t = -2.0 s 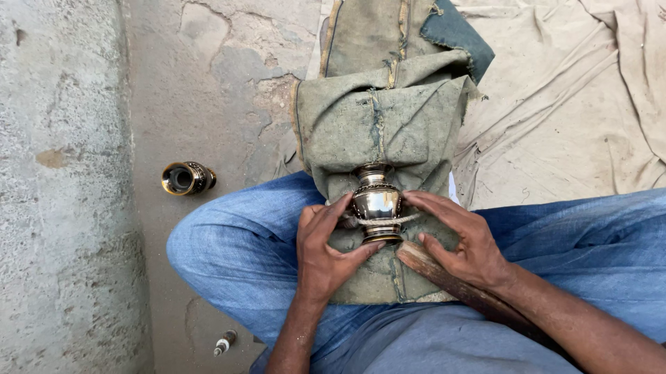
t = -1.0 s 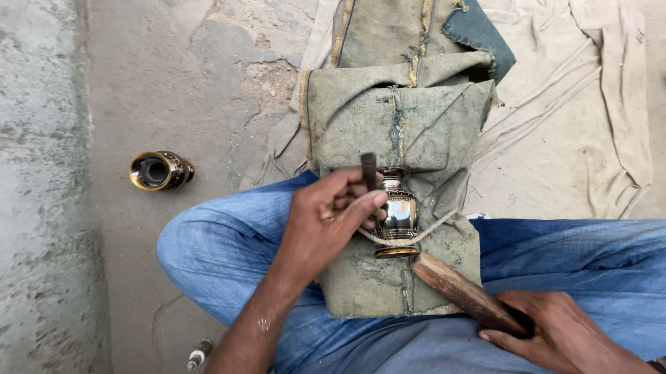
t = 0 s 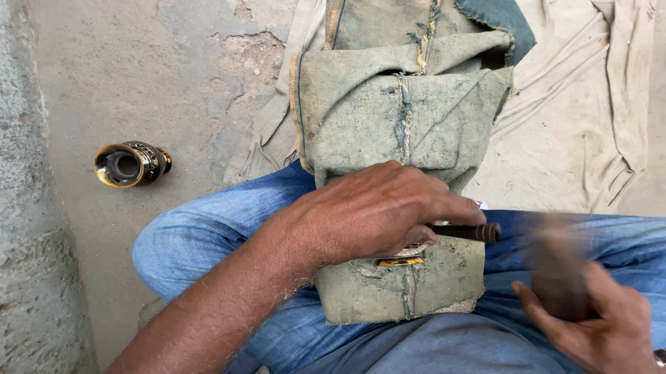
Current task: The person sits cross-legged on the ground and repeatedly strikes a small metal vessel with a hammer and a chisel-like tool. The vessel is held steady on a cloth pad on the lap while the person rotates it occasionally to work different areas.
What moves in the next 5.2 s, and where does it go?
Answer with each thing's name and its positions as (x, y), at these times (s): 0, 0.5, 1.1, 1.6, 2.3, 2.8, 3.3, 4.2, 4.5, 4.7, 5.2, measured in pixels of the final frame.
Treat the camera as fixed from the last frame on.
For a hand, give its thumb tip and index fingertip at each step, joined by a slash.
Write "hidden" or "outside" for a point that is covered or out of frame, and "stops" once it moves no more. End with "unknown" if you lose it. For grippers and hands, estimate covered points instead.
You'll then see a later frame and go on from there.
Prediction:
wooden mallet stick: (559, 270) (614, 233) (651, 192) (473, 122) (602, 197) (571, 225) (565, 207) (486, 76) (395, 52) (406, 74) (569, 82)
dark metal chisel: (464, 232) (450, 212) (366, 188) (373, 183) (429, 188) (450, 193) (446, 199) (350, 183) (352, 181) (366, 174) (406, 169)
left hand: (430, 238)/(482, 223) (433, 237)/(463, 197) (392, 210)/(376, 195) (396, 209)/(370, 177) (429, 220)/(437, 173) (426, 222)/(461, 178) (429, 227)/(456, 183) (380, 197)/(354, 193) (381, 197)/(352, 186) (392, 199)/(367, 175) (410, 206)/(399, 164)
right hand: (520, 292)/(541, 280) (559, 277)/(574, 268) (573, 169)/(589, 129) (561, 129)/(507, 80) (541, 245)/(556, 239) (530, 277)/(546, 255) (532, 265)/(558, 258) (547, 116)/(533, 74) (507, 95)/(450, 25) (510, 104)/(451, 49) (542, 161)/(530, 109)

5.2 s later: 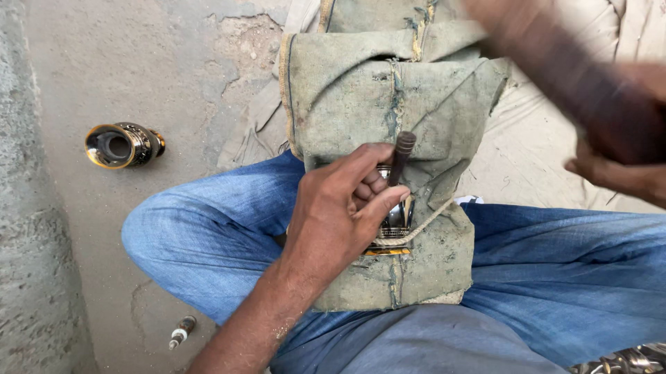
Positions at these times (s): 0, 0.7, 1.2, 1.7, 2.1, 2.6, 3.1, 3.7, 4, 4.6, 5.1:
wooden mallet stick: (572, 75) (605, 222) (573, 174) (543, 168) (600, 53) (441, 66) (386, 14) (518, 105) (627, 120) (569, 207) (620, 214)
dark metal chisel: (400, 159) (423, 153) (435, 158) (428, 163) (397, 148) (344, 151) (344, 158) (415, 153) (432, 164) (448, 180) (436, 155)
left hand: (403, 197)/(393, 154) (410, 194)/(423, 138) (411, 196)/(439, 138) (414, 199)/(435, 155) (397, 186)/(393, 141) (374, 169)/(350, 159) (377, 173)/(349, 170) (414, 190)/(409, 140) (421, 200)/(429, 153) (425, 207)/(460, 166) (420, 191)/(440, 148)
right hand: (540, 156)/(532, 102) (531, 245)/(553, 226) (542, 235)/(566, 201) (557, 224)/(569, 174) (567, 148)/(558, 100) (523, 104)/(487, 32) (492, 64)/(452, 23) (530, 152)/(511, 105) (550, 222)/(559, 190) (537, 274)/(547, 236) (546, 277)/(561, 265)

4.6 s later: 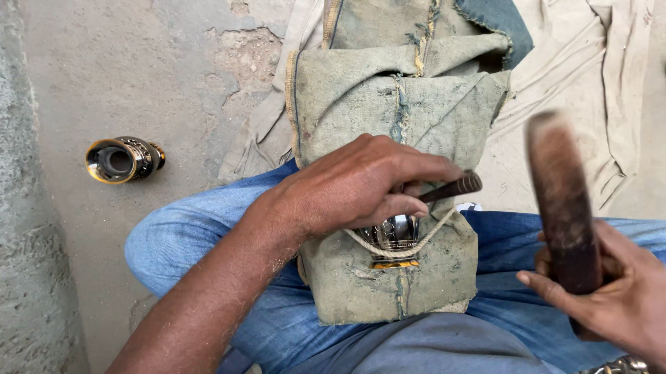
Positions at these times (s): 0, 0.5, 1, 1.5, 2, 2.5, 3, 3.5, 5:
wooden mallet stick: (565, 213) (614, 219) (562, 107) (482, 64) (574, 22) (457, 62) (472, 20) (498, 115) (422, 202)
dark metal chisel: (450, 189) (438, 165) (401, 155) (370, 154) (361, 157) (361, 160) (370, 159) (387, 164) (345, 179)
left hand: (428, 216)/(460, 176) (423, 201)/(442, 158) (401, 196)/(403, 146) (390, 181)/(377, 154) (384, 182)/(369, 153) (384, 187)/(370, 165) (390, 189)/(374, 163) (396, 197)/(381, 162) (346, 204)/(341, 172)
right hand: (537, 279)/(545, 242) (545, 282)/(559, 269) (574, 172)/(585, 148) (537, 107)/(533, 65) (548, 94)/(527, 46) (553, 83)/(508, 34) (523, 79)/(500, 14) (553, 135)/(520, 76) (411, 255)/(403, 193)

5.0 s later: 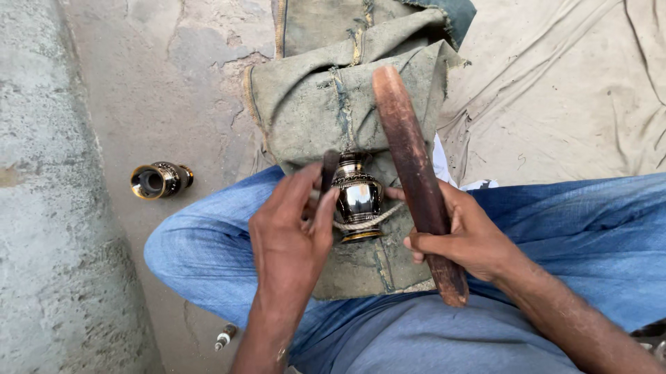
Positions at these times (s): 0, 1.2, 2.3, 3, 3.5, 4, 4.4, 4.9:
wooden mallet stick: (418, 185) (535, 190) (585, 217) (490, 49) (436, 20) (619, 95) (561, 151) (564, 216)
dark metal chisel: (329, 171) (429, 174) (430, 178) (378, 145) (341, 157) (403, 141) (409, 146) (433, 173)
left hand: (334, 194)/(323, 165) (404, 204)/(434, 167) (407, 202)/(433, 170) (384, 177)/(371, 139) (365, 173)/(342, 160) (401, 175)/(397, 134) (402, 181)/(405, 146) (410, 200)/(436, 161)
right hand: (411, 237)/(400, 179) (480, 234)/(489, 225) (521, 221)/(537, 207) (516, 123)/(501, 58) (485, 91)/(431, 50) (541, 155)/(551, 103) (536, 218)/(540, 175) (523, 267)/(532, 243)

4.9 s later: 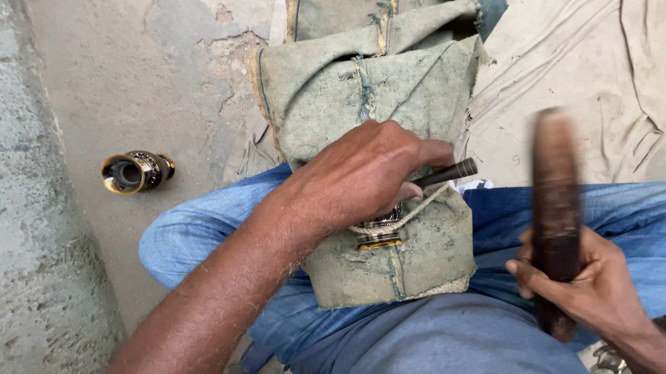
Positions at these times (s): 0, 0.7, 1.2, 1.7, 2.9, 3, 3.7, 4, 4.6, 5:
wooden mallet stick: (557, 218) (615, 254) (591, 131) (475, 47) (563, 134) (589, 136) (604, 234) (563, 240) (627, 106) (560, 78)
dark metal chisel: (444, 175) (450, 187) (420, 160) (370, 159) (408, 147) (416, 155) (454, 205) (453, 208) (409, 161) (395, 158)
left hand: (419, 202)/(448, 162) (428, 207)/(464, 177) (408, 194)/(412, 156) (387, 189)/(368, 157) (403, 186)/(402, 138) (411, 186)/(415, 143) (426, 213)/(466, 195) (425, 197)/(465, 201) (407, 193)/(406, 147) (398, 196)/(388, 149)
right hand: (516, 267)/(525, 243) (537, 264)/(548, 256) (552, 207)/(578, 175) (524, 113)/(502, 38) (547, 203)/(548, 163) (537, 213)/(551, 185) (518, 275)/(543, 257) (510, 269)/(532, 254) (563, 208)/(572, 198) (566, 159)/(561, 117)

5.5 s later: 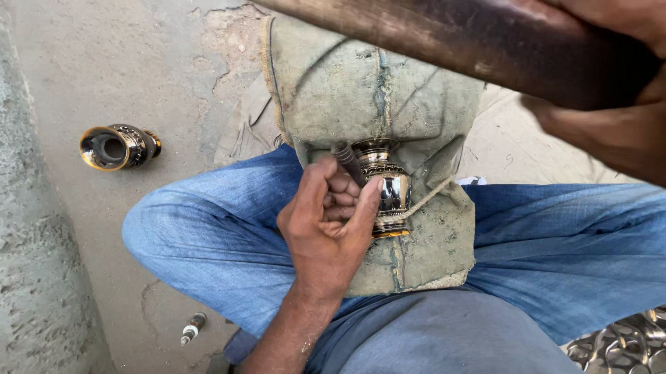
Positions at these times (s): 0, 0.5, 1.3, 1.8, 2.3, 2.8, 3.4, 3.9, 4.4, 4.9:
wooden mallet stick: (468, 36) (545, 30) (549, 120) (510, 220) (586, 271) (630, 217) (522, 124) (526, 149) (436, 120) (423, 136)
dark metal chisel: (350, 165) (363, 154) (421, 153) (443, 188) (455, 221) (406, 149) (386, 156) (407, 170) (318, 206) (355, 220)
left hand: (377, 184)/(350, 166) (386, 180)/(362, 143) (416, 180)/(419, 135) (421, 214)/(453, 178) (426, 204)/(464, 209) (406, 187)/(403, 140) (394, 187)/(380, 148) (401, 195)/(404, 154) (330, 230)/(319, 195) (346, 236)/(354, 211)
right hand: (533, 98)/(487, 59) (551, 100)/(561, 70) (528, 206)/(532, 174) (495, 271)/(520, 259) (506, 283)/(524, 271) (566, 243)/(579, 221) (555, 175)/(559, 133) (541, 194)/(555, 155) (433, 183)/(421, 148) (427, 197)/(400, 150)

